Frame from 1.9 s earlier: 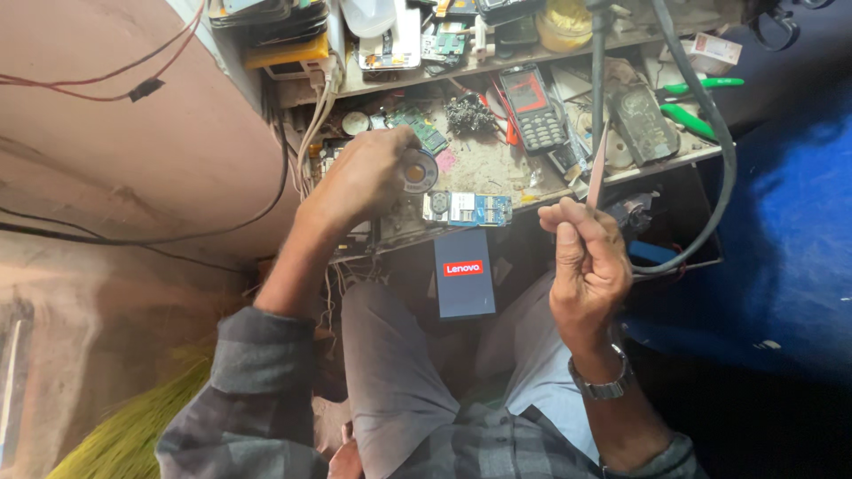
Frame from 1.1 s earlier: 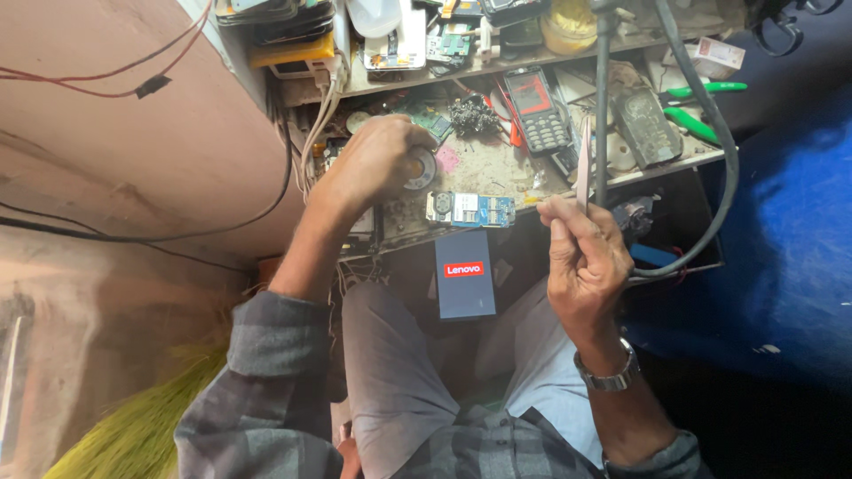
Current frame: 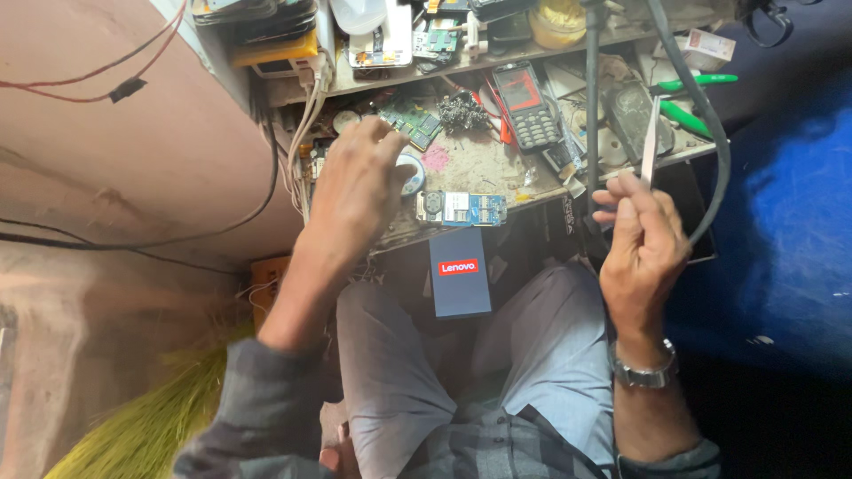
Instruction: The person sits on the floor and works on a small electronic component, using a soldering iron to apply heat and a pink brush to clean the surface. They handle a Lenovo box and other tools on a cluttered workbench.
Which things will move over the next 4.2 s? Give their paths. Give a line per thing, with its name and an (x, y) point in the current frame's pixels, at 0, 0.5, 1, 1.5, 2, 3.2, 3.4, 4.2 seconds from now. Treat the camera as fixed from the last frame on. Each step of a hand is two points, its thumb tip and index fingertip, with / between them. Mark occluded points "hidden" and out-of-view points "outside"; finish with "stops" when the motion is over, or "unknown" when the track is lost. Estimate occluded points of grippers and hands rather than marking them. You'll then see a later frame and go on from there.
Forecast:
metal tweezers: (650, 146) (617, 139) hidden hidden hidden hidden hidden hidden
black power cord with plug: hidden hidden hidden hidden hidden (116, 331) (147, 333) (76, 400)
left hand: (409, 169)/(405, 144) (361, 324)/(355, 300) (260, 329)/(245, 310) unknown
right hand: (627, 198)/(620, 173) (610, 141)/(622, 133) (637, 190)/(637, 185) (574, 268)/(576, 264) unknown

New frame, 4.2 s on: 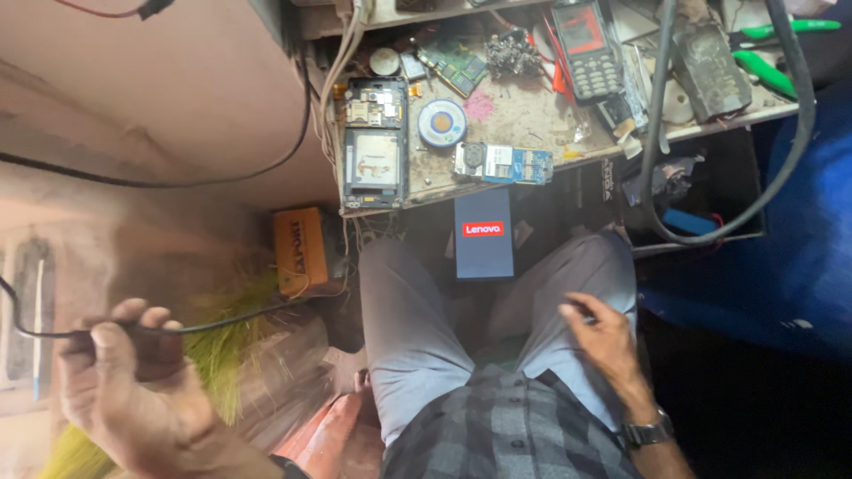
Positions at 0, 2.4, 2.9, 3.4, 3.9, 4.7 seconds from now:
black power cord with plug: (93, 335) hidden hidden (22, 184) stops

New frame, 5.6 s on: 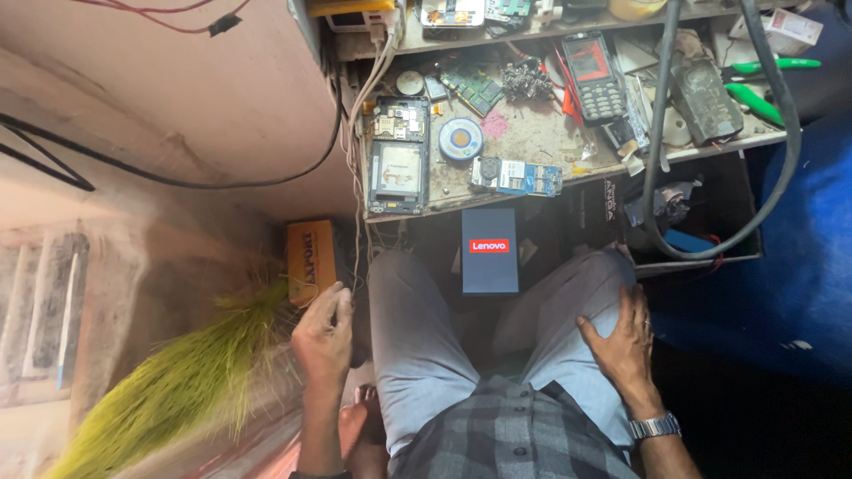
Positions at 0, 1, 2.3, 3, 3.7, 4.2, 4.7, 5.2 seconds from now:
blue phone circuit board: (515, 176) (515, 176) (487, 277) (464, 277) (462, 282) stops
left hand: (345, 297)/(341, 288) (403, 329)/(402, 324) (480, 314)/(478, 272) (458, 301)/(466, 246) (451, 307)/(459, 253) (455, 303)/(464, 254) (460, 304)/(470, 258) (460, 306)/(467, 261)
right hand: (579, 322)/(626, 284) (526, 202)/(542, 158) (496, 302)/(516, 248) (583, 292)/(582, 258) (585, 293)/(585, 263) (583, 290)/(582, 260) (582, 290)/(581, 261) (597, 182)/(632, 141)

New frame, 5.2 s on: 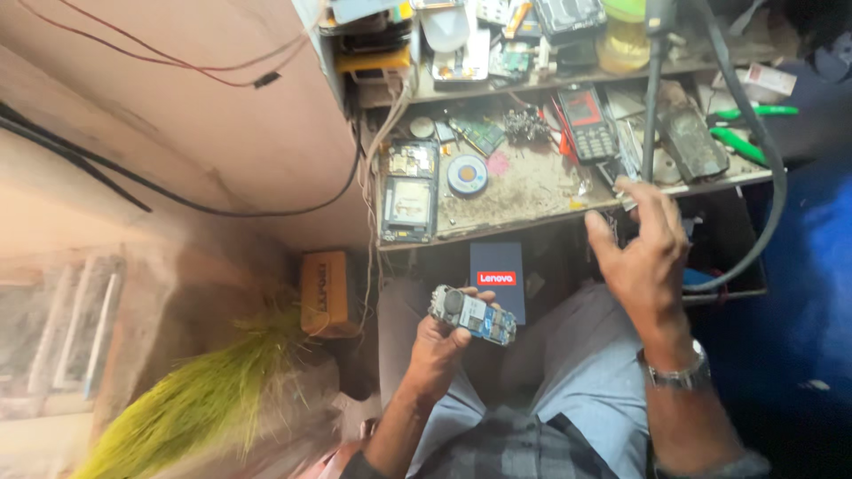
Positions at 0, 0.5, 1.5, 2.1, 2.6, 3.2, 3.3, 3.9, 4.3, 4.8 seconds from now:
blue phone circuit board: (473, 314) (457, 318) (458, 336) (460, 329) (465, 327) (479, 330) (476, 334) (469, 339) stops
red and black keypad phone: (586, 124) (574, 126) outside (592, 15) stops
black tape roll: hidden hidden (600, 138) (600, 138) (600, 138) (600, 138) (600, 138) (673, 154) (612, 150) (618, 133)
left hand: (469, 333)/(475, 292) (453, 334)/(456, 296) (456, 354)/(456, 316) (459, 345)/(459, 310) (473, 340)/(459, 301) (491, 351)/(472, 308) (488, 355)/(470, 312) (481, 359)/(464, 318) stops
right hand: (591, 220)/(621, 184) (563, 164)/(585, 125) (582, 28)/outside (622, 90)/(653, 42) (652, 172)/(710, 113) (631, 218)/(636, 200) (625, 175)/(626, 153) (674, 170)/(686, 152) (613, 173)/(613, 158) (617, 160)/(621, 143)

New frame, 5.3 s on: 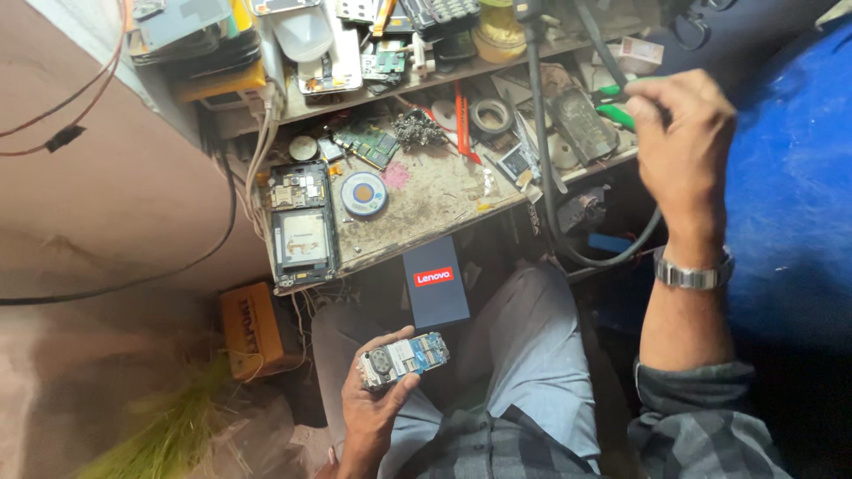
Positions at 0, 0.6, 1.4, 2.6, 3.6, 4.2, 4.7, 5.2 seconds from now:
dusty dark rectangular phone cover: (583, 125) (583, 125) (616, 111) (586, 124) (575, 126) stops
dark metal wool clump: (417, 129) (417, 129) (417, 129) (417, 129) (409, 149) stops
red and white toothbrush: (449, 136) (449, 136) (449, 136) (449, 136) hidden (429, 126) (480, 125) (449, 137)
right hand: (633, 109)/(632, 94) (518, 141)/(527, 125) (604, 129)/(627, 102) (572, 125)/(588, 104) (433, 151)/(424, 118) (463, 149)/(477, 146) (533, 160)/(547, 158) (465, 144)/(468, 121)

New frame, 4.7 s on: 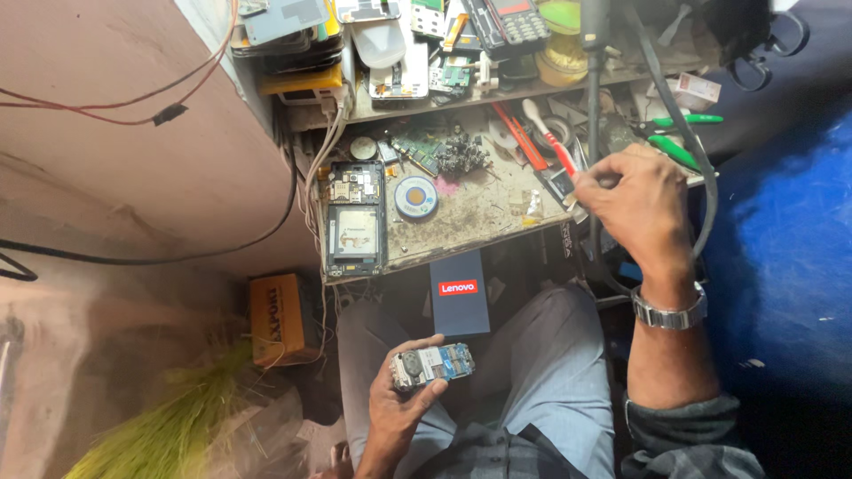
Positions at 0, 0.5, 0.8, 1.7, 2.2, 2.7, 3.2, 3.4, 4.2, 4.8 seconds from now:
blue phone circuit board: (433, 365) (432, 366) (430, 366) (435, 368) (435, 367) (436, 366) (435, 367) (429, 360) (423, 243) (454, 219)
red and white toothbrush: (554, 144) (538, 152) stops
small whitish solder wire reel: (502, 132) (502, 132) (515, 120) (554, 105) (548, 114) (483, 205) (479, 194) stops
square metal plate: hidden hidden (523, 151) (527, 128) (495, 168) (495, 168) (493, 161) (494, 157) (497, 141) (506, 140)
left hand: (445, 383)/(427, 342) (444, 386)/(428, 346) (444, 386)/(426, 344) (449, 386)/(432, 346) (447, 386)/(431, 347) (448, 384)/(433, 346) (447, 387)/(429, 346) (442, 378)/(422, 335) (441, 261)/(405, 217) (452, 249)/(399, 190)
right hand: (577, 182)/(590, 182) (510, 160)/(516, 139) (531, 126)/(534, 119) (571, 106)/(563, 107) (552, 119)/(559, 122) (497, 207)/(505, 199) (496, 184)/(508, 173) (505, 157)/(517, 156) (503, 157)/(514, 141) (483, 243)/(467, 194)

